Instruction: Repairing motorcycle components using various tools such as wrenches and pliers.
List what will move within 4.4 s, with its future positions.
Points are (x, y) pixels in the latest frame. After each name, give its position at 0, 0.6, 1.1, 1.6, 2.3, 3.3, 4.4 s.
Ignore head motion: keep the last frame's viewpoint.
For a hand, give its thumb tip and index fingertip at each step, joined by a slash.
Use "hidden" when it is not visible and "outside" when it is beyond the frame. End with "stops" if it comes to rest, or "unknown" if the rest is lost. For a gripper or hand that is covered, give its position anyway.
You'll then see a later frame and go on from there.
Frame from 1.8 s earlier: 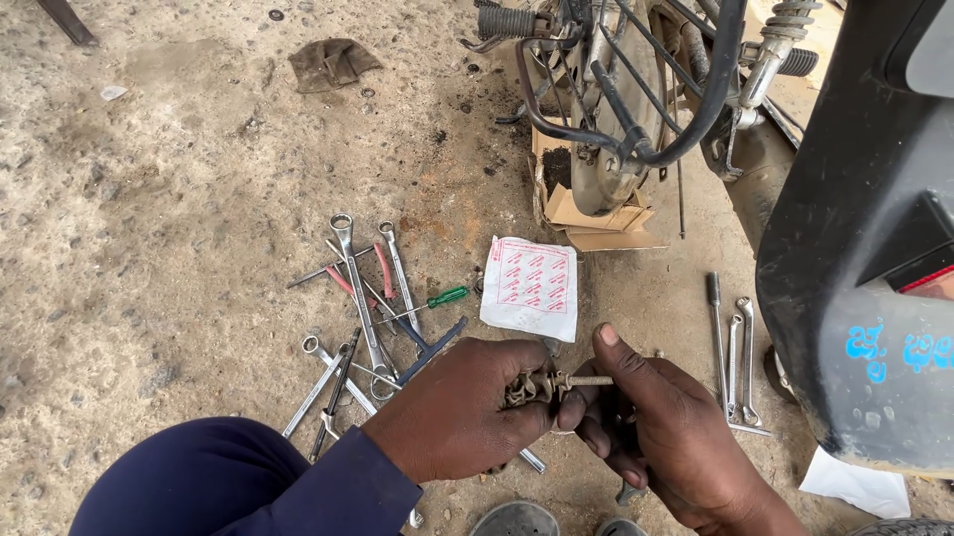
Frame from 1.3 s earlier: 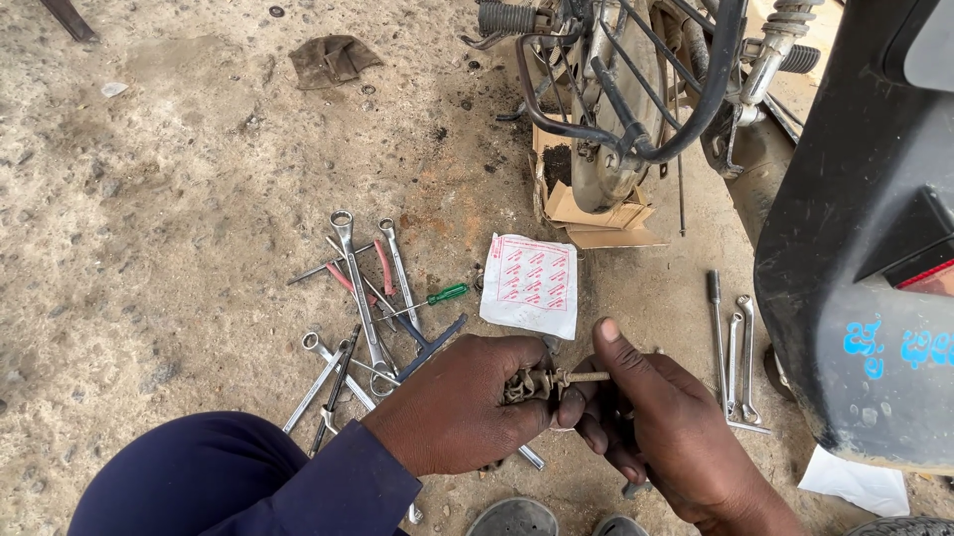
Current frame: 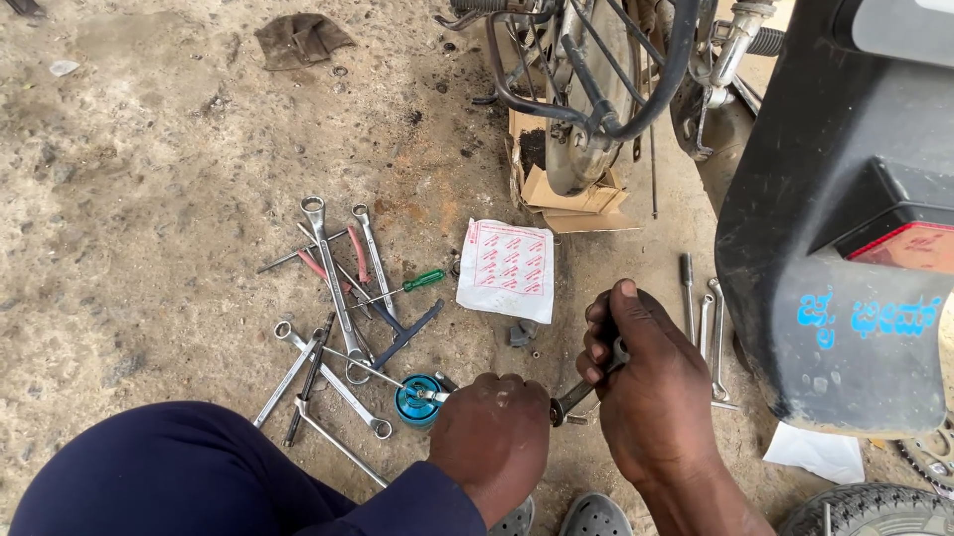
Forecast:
metal chain adjuster with threaded rod and nut: (560, 417) (552, 408) (547, 404) (548, 396) (523, 376) (526, 396) (514, 349)
short open-end wrench: (590, 381) (572, 387) (563, 392) (563, 394) (532, 380) (543, 389) (538, 371)
left hand: (531, 425)/(527, 420) (530, 426)/(524, 417) (523, 429)/(518, 429) (520, 427)/(511, 432) (514, 401)/(500, 404) (511, 417)/(496, 408) (521, 388)/(504, 394)
right hand: (632, 287)/(600, 311) (601, 297)/(572, 320) (588, 306)/(555, 330) (593, 312)/(561, 340) (555, 335)/(535, 359) (555, 331)/(552, 321) (573, 403)/(570, 387)

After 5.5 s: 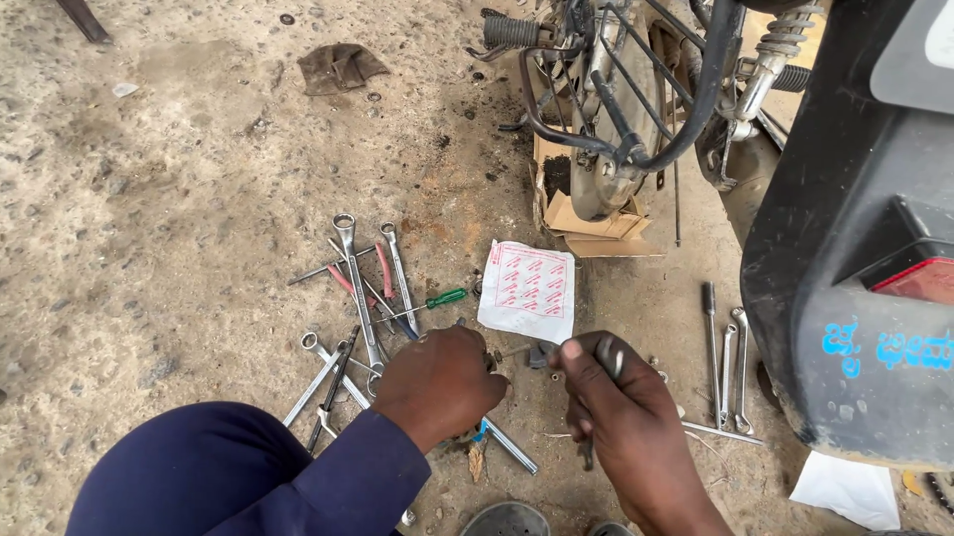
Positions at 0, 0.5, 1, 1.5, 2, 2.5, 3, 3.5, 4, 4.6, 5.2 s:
metal chain adjuster with threaded rod and nut: (496, 357) (513, 385) (591, 439) outside outside outside outside outside outside outside outside
dirty olive rag: (465, 435) hidden hidden hidden outside outside outside outside outside outside outside
short open-end wrench: (601, 402) (628, 474) outside outside outside outside hidden hidden hidden outside outside
left hand: (506, 392)/(470, 378) (524, 422)/(498, 377) (586, 501)/(577, 437) outside outside outside outside outside outside outside outside
right hand: (573, 352)/(554, 369) (530, 371)/(523, 409) (620, 427)/(606, 476) outside outside outside outside outside outside outside outside

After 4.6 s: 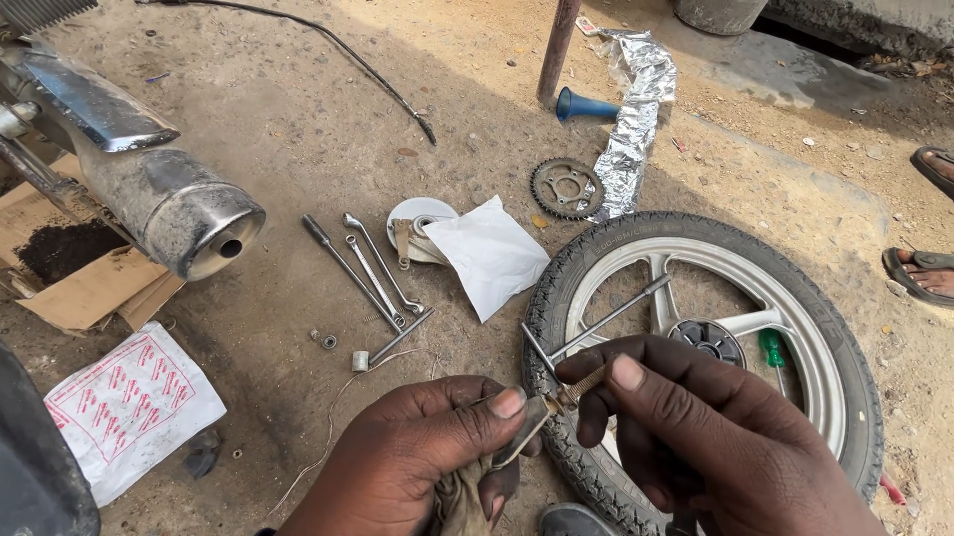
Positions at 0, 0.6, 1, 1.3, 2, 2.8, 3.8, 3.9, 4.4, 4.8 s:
metal chain adjuster with threaded rod and nut: (560, 402) (533, 427) (507, 396) (503, 392) (523, 415) (519, 407) (521, 414) (524, 418) (519, 413) (526, 408)
dirty olive rag: (462, 491) (502, 447) (456, 502) (446, 496) (490, 454) (496, 447) (497, 448) (501, 452) (495, 448) (502, 442)
short open-end wrench: (680, 514) (705, 473) (630, 460) (638, 447) hidden (546, 457) (550, 462) (546, 466) (533, 470) (511, 498)
left hand: (507, 390)/(528, 431) (539, 459)/(545, 457) (509, 437)/(546, 435) (497, 435)/(539, 435) (522, 466)/(514, 443) (508, 460)/(492, 413) (519, 453)/(493, 438) (521, 453)/(495, 440) (516, 454)/(491, 435) (520, 443)/(497, 428)
right hand: (648, 362)/(614, 389) (619, 334)/(614, 373) (621, 425)/(615, 399) (620, 407)/(614, 369) (589, 468)/(570, 413) (568, 476)/(553, 424) (564, 470)/(555, 428) (567, 470)/(553, 430) (561, 470)/(540, 426) (570, 464)/(550, 423)

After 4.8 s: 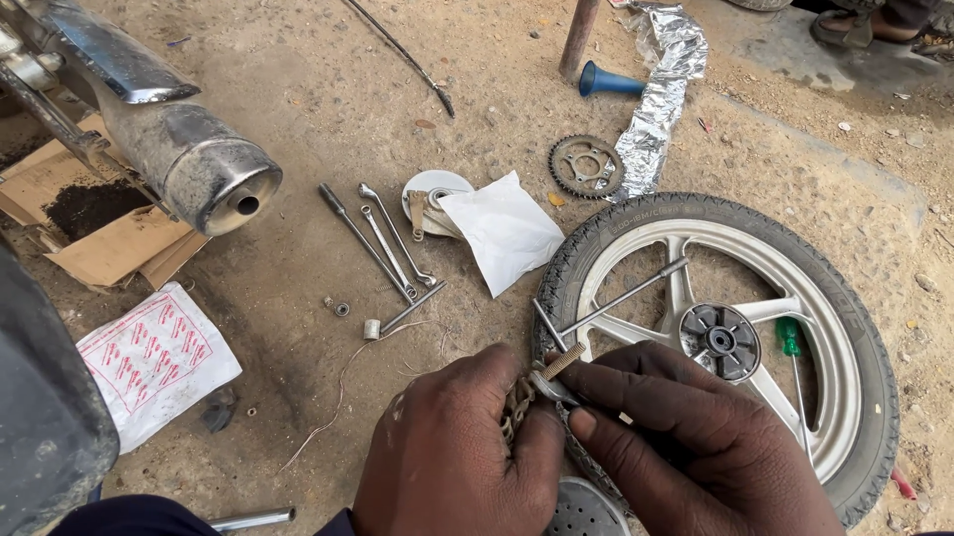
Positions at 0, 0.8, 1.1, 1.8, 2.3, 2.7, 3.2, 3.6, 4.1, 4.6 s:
metal chain adjuster with threaded rod and nut: (543, 377) (548, 231) (562, 286) (532, 338) (527, 340) (529, 337) (410, 238) (352, 332) (343, 327) (408, 280)
dirty olive rag: (517, 408) (532, 249) (506, 399) hidden hidden (487, 409) (406, 317) (346, 416) (330, 343) (408, 335)
short open-end wrench: (566, 396) (572, 250) (596, 306) (569, 345) (540, 348) (542, 353) (531, 388) (450, 429) stops
silver offset ring spanner: (389, 252) (389, 252) (389, 252) (389, 252) (389, 252) (389, 252) (389, 252) (389, 252) (389, 252) (421, 115)
left hand: (536, 409)/(512, 395) (562, 261)/(523, 280) (569, 327)/(549, 345) (496, 359)/(488, 367) (503, 366)/(485, 378) (515, 360)/(500, 363) (436, 264)/(421, 288) (367, 343)/(350, 367) (354, 336)/(342, 359) (420, 294)/(412, 294)
right hand: (585, 432)/(567, 392) (584, 273)/(568, 242) (614, 332)/(581, 314) (574, 360)/(605, 351) (566, 382)/(590, 383) (564, 406)/(574, 369) (543, 402)/(549, 411) (421, 327)/(432, 332) (389, 261)/(402, 257) (447, 153)/(435, 155)

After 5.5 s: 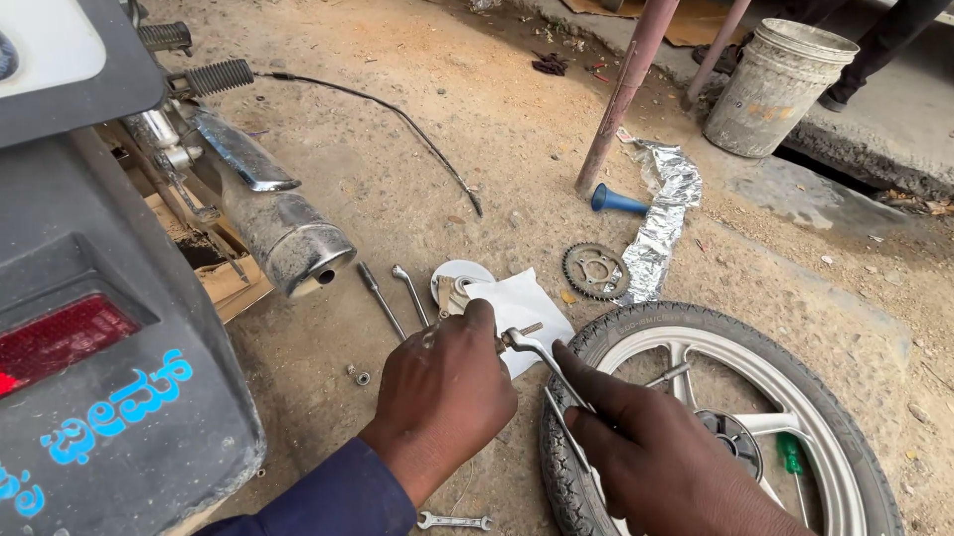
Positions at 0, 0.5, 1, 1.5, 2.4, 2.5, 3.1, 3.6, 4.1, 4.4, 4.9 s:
metal chain adjuster with threaded rod and nut: (507, 338) (512, 346) (509, 349) outside (512, 521) (510, 511) (497, 457) (484, 389) (488, 386) (493, 374) (519, 428)
dirty olive rag: hidden hidden hidden hidden hidden hidden hidden (477, 393) (471, 424) (466, 445) (462, 494)
silver offset ring spanner: (566, 384) (562, 406) (557, 415) (576, 482) (571, 465) (555, 464) (559, 443) (561, 466) (557, 463) (564, 454) (582, 414)
left hand: (486, 371)/(470, 333) (487, 377)/(477, 350) (493, 371)/(480, 361) (498, 531)/(483, 535) (475, 503)/(467, 510) (462, 474)/(454, 481) (466, 454)/(460, 459) (470, 407)/(458, 393) (474, 409)/(462, 378) (483, 399)/(466, 366) (516, 449)/(517, 444)
right hand: (573, 411)/(560, 350) (555, 424)/(551, 391) (546, 431)/(553, 389) (584, 447)/(599, 454) (589, 436)/(607, 446) (575, 456)/(590, 460) (579, 447)/(597, 436) (523, 453)/(535, 460) (525, 445)/(523, 435) (530, 438)/(529, 405) (548, 411)/(558, 406)

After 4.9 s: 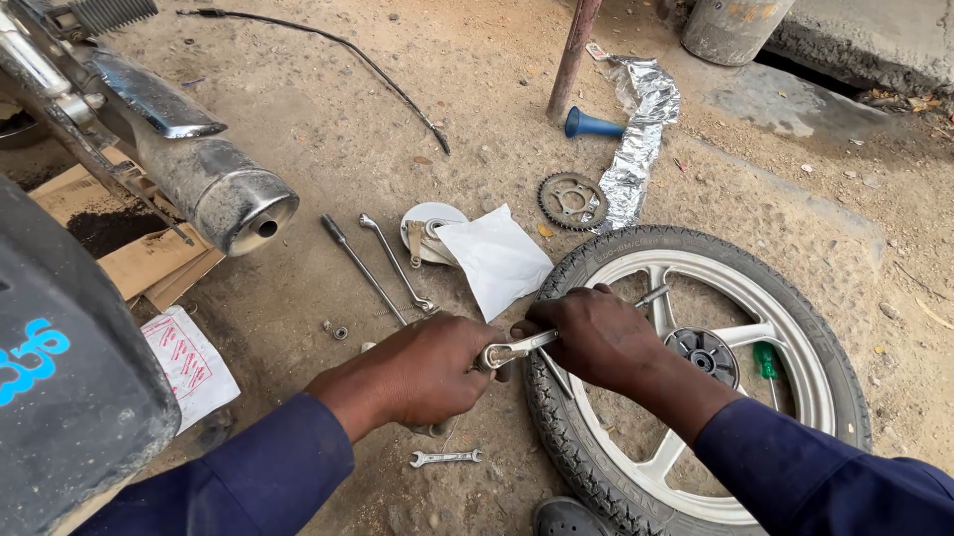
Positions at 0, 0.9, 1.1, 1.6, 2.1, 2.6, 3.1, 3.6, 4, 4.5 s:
metal chain adjuster with threaded rod and nut: (490, 357) hidden hidden hidden (507, 467) (482, 425) (458, 385) (432, 333) (425, 333) (414, 334)
dirty olive rag: (435, 426) hidden hidden hidden (428, 511) (413, 480) (398, 450) (401, 406) (389, 407) (374, 408)
silver offset ring spanner: (552, 337) (511, 397) (514, 412) (486, 418) (549, 416) (490, 409) (530, 373) (486, 407) (508, 412) (478, 399)
left hand: (487, 378)/(489, 373) (431, 394)/(430, 395) (437, 401)/(434, 405) (430, 405)/(418, 414) (480, 479)/(457, 483) (422, 404)/(411, 413) (461, 413)/(435, 417) (439, 369)/(425, 376) (438, 422)/(427, 432) (422, 372)/(405, 389)
right hand: (523, 338)/(533, 334) (535, 424)/(552, 406) (530, 440)/(552, 439) (494, 463)/(507, 407) (525, 413)/(565, 418) (513, 448)/(524, 404) (525, 394)/(554, 381) (483, 458)/(513, 431) (538, 427)/(550, 402) (460, 434)/(499, 448)

